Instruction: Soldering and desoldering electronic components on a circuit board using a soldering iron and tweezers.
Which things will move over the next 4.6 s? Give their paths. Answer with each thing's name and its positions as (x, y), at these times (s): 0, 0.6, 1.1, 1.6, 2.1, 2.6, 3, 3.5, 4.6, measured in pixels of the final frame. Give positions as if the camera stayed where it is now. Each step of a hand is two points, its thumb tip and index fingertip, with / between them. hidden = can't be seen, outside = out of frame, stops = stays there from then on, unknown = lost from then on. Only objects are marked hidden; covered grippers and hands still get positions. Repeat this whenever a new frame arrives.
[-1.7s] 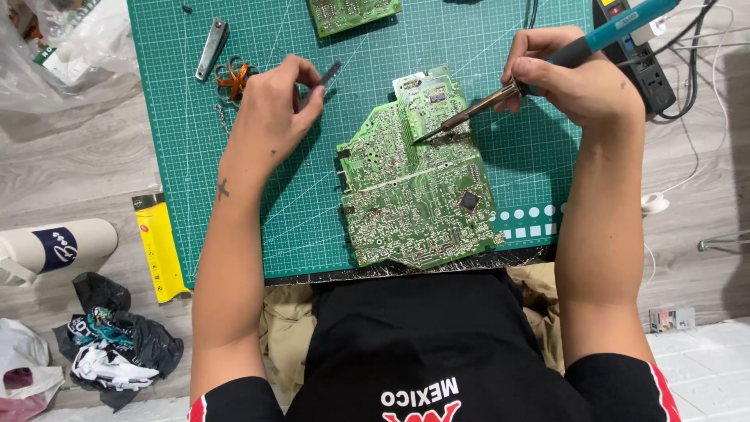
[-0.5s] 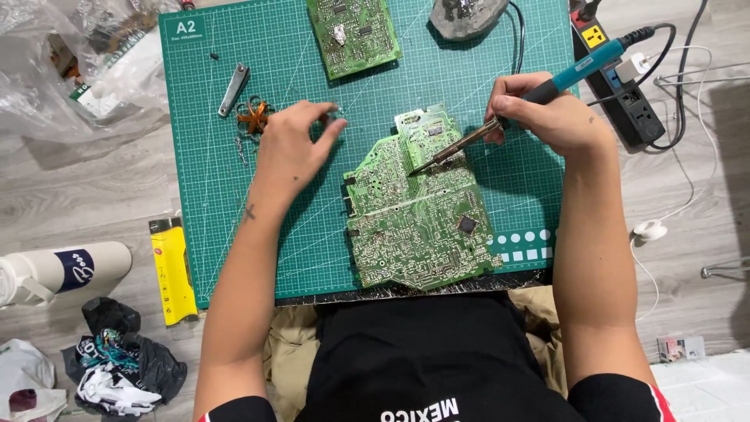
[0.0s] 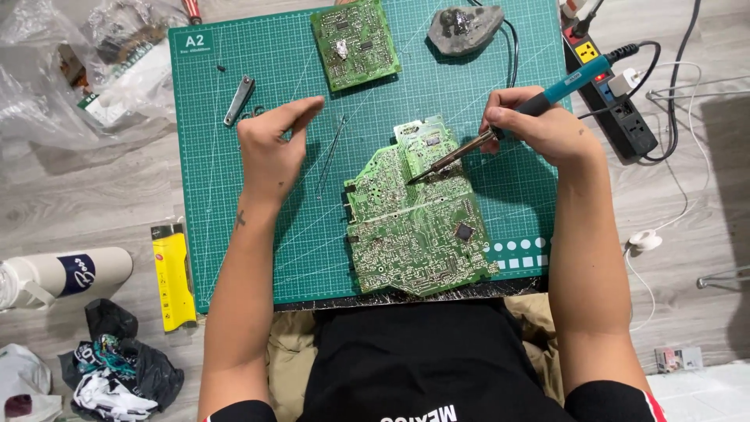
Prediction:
left hand: (309, 105)/(323, 97) (322, 140)/(350, 131) (482, 393)/(479, 375) (427, 356)/(427, 383) (462, 380)/(474, 390) (338, 129)/(324, 114) (358, 193)/(364, 204) (471, 395)/(488, 401) (301, 352)/(296, 354)
right hand: (479, 112)/(493, 134) (486, 114)/(486, 130) (485, 109)/(482, 127) (486, 106)/(486, 124) (487, 104)/(487, 123) (498, 104)/(496, 117) (498, 109)/(496, 121) (495, 116)/(490, 126) (498, 104)/(497, 119)

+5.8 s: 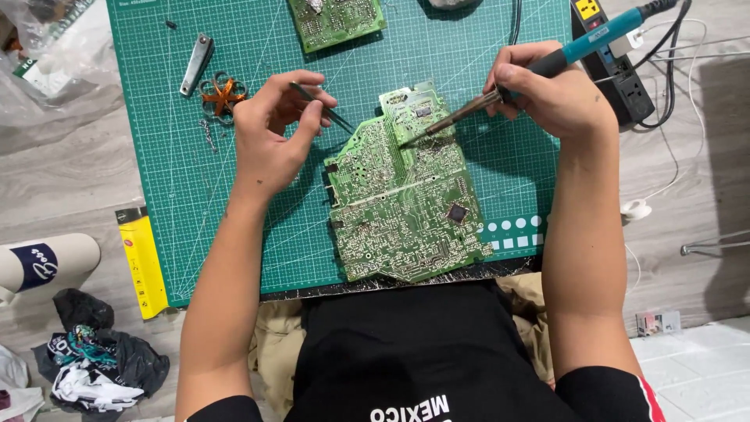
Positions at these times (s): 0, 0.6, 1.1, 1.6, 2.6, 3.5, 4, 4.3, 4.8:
metal tweezers: (320, 105) (327, 119) (327, 122) (340, 126) (341, 126) (350, 140) (352, 140) (355, 147) (350, 148)
left hand: (322, 107)/(322, 78) (322, 119)/(327, 102) (329, 123)/(331, 108) (347, 130)/(358, 112) (358, 131)/(358, 111) (361, 156)/(370, 137) (362, 158)/(368, 145) (363, 162)/(369, 148) (367, 163)/(347, 170)

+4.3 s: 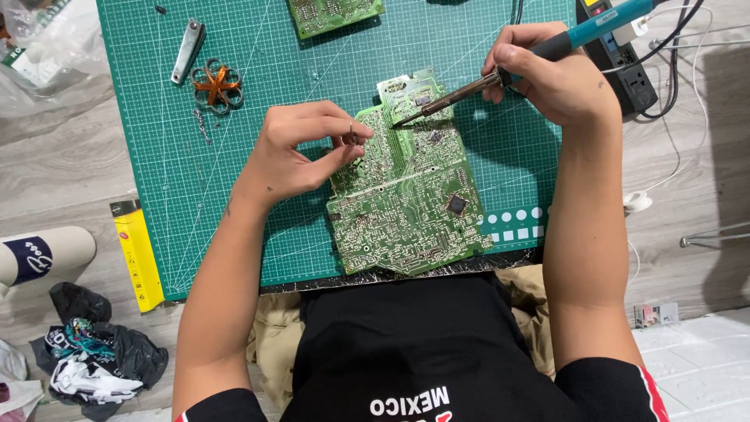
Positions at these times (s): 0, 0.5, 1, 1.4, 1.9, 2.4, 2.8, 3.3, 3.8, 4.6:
metal tweezers: (353, 136) (348, 137) (343, 139) (336, 139) (340, 145) (342, 146) (331, 136) (330, 113) (333, 113) (347, 121)
large green circuit board: (404, 178) (404, 178) (400, 180) (389, 185) stops
left hand: (362, 151)/(368, 137) (366, 153)/(345, 160) (355, 150)/(352, 151) (349, 151)/(349, 152) (355, 156)/(356, 147) (358, 162)/(356, 151) (358, 156)/(349, 145) (356, 122)/(349, 107) (358, 123)/(350, 108) (366, 129)/(360, 117)
right hand: (496, 53)/(491, 69) (496, 52)/(491, 70) (498, 54)/(489, 71) (495, 57)/(488, 70) (494, 66)/(487, 74) (493, 62)/(484, 72) (493, 66)/(482, 74) stops

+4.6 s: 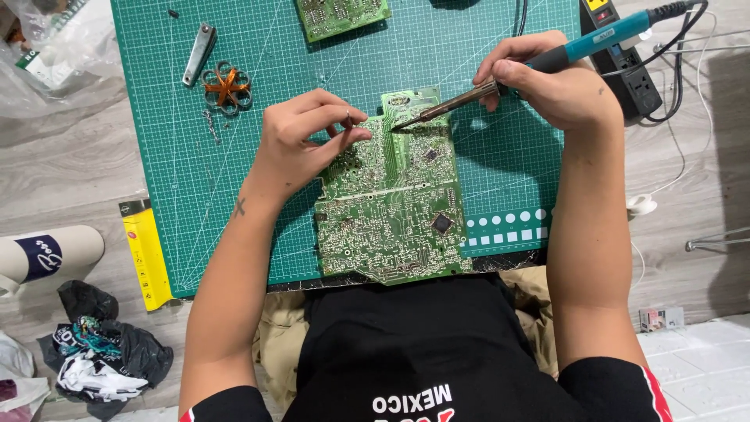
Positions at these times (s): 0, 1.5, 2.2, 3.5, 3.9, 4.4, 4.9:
metal tweezers: (349, 124) (320, 125) (328, 122) (363, 105) (337, 80) (325, 84) (317, 83)
left hand: (368, 132)/(362, 120) (319, 121)/(343, 96) (324, 130)/(343, 111) (358, 129)/(363, 109) (348, 118)/(351, 97) (343, 115)/(343, 99) (335, 114)/(343, 98)

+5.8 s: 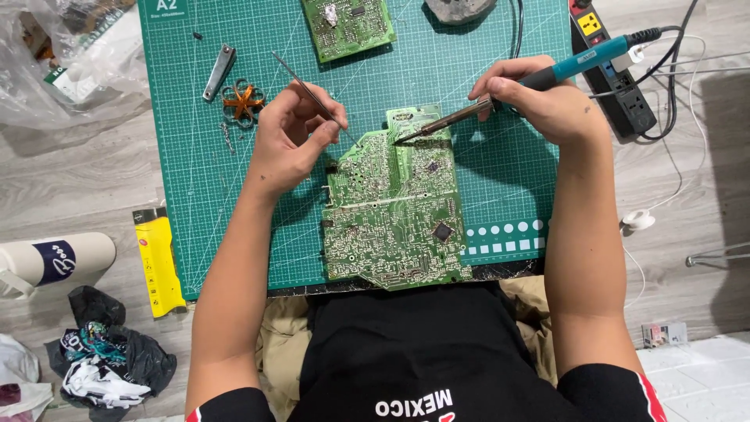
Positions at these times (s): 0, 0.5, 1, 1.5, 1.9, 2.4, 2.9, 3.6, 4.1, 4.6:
teal soldering iron: (529, 83) (528, 83) (529, 83) (528, 83) (527, 84) (529, 82) (527, 81) (531, 82) (479, 82) (467, 83)
metal tweezers: (315, 100) (316, 101) (316, 100) (315, 101) (314, 102) (312, 99) (312, 99) (328, 91) (317, 79) (318, 76)
left hand: (338, 128)/(332, 108) (341, 129)/(333, 111) (341, 126)/(332, 109) (341, 128)/(330, 111) (340, 128)/(328, 110) (336, 127)/(326, 108) (337, 129)/(327, 109) (344, 119)/(341, 103) (331, 99)/(327, 87) (332, 97)/(328, 84)
right hand: (488, 87)/(474, 96) (488, 86)/(473, 96) (488, 86)/(473, 94) (486, 86)/(473, 94) (488, 86)/(473, 93) (488, 84)/(474, 93) (485, 85)/(472, 93) (490, 90)/(476, 97) (441, 79)/(432, 79) (429, 80)/(425, 87)

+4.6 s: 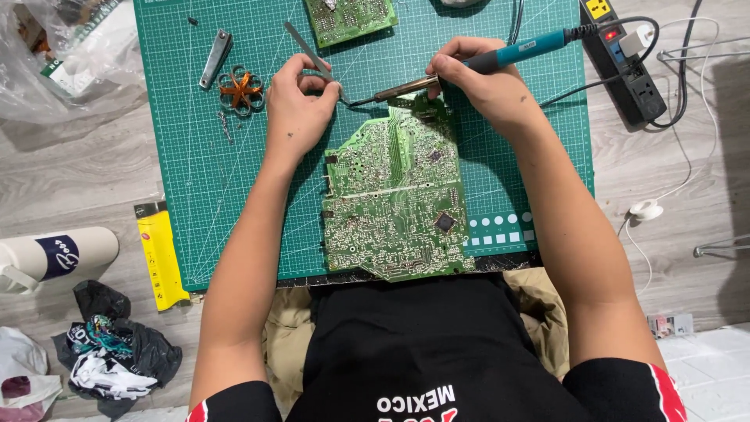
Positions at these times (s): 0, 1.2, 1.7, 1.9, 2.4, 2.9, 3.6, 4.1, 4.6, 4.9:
teal soldering iron: (471, 67) (503, 53) stops
metal tweezers: (318, 63) (315, 97) (317, 96) (317, 96) (316, 96) (314, 93) (313, 93) (313, 94) (303, 69) (295, 87)
left hand: (332, 85)/(328, 71) (343, 134)/(324, 109) (344, 132)/(329, 108) (344, 131)/(329, 109) (344, 130)/(328, 107) (343, 129)/(330, 106) (342, 132)/(328, 105) (337, 129)/(327, 103) (327, 92)/(320, 43) (325, 93)/(319, 83)
right hand: (431, 64)/(427, 72) (478, 37)/(463, 54) (475, 42)/(461, 56) stops

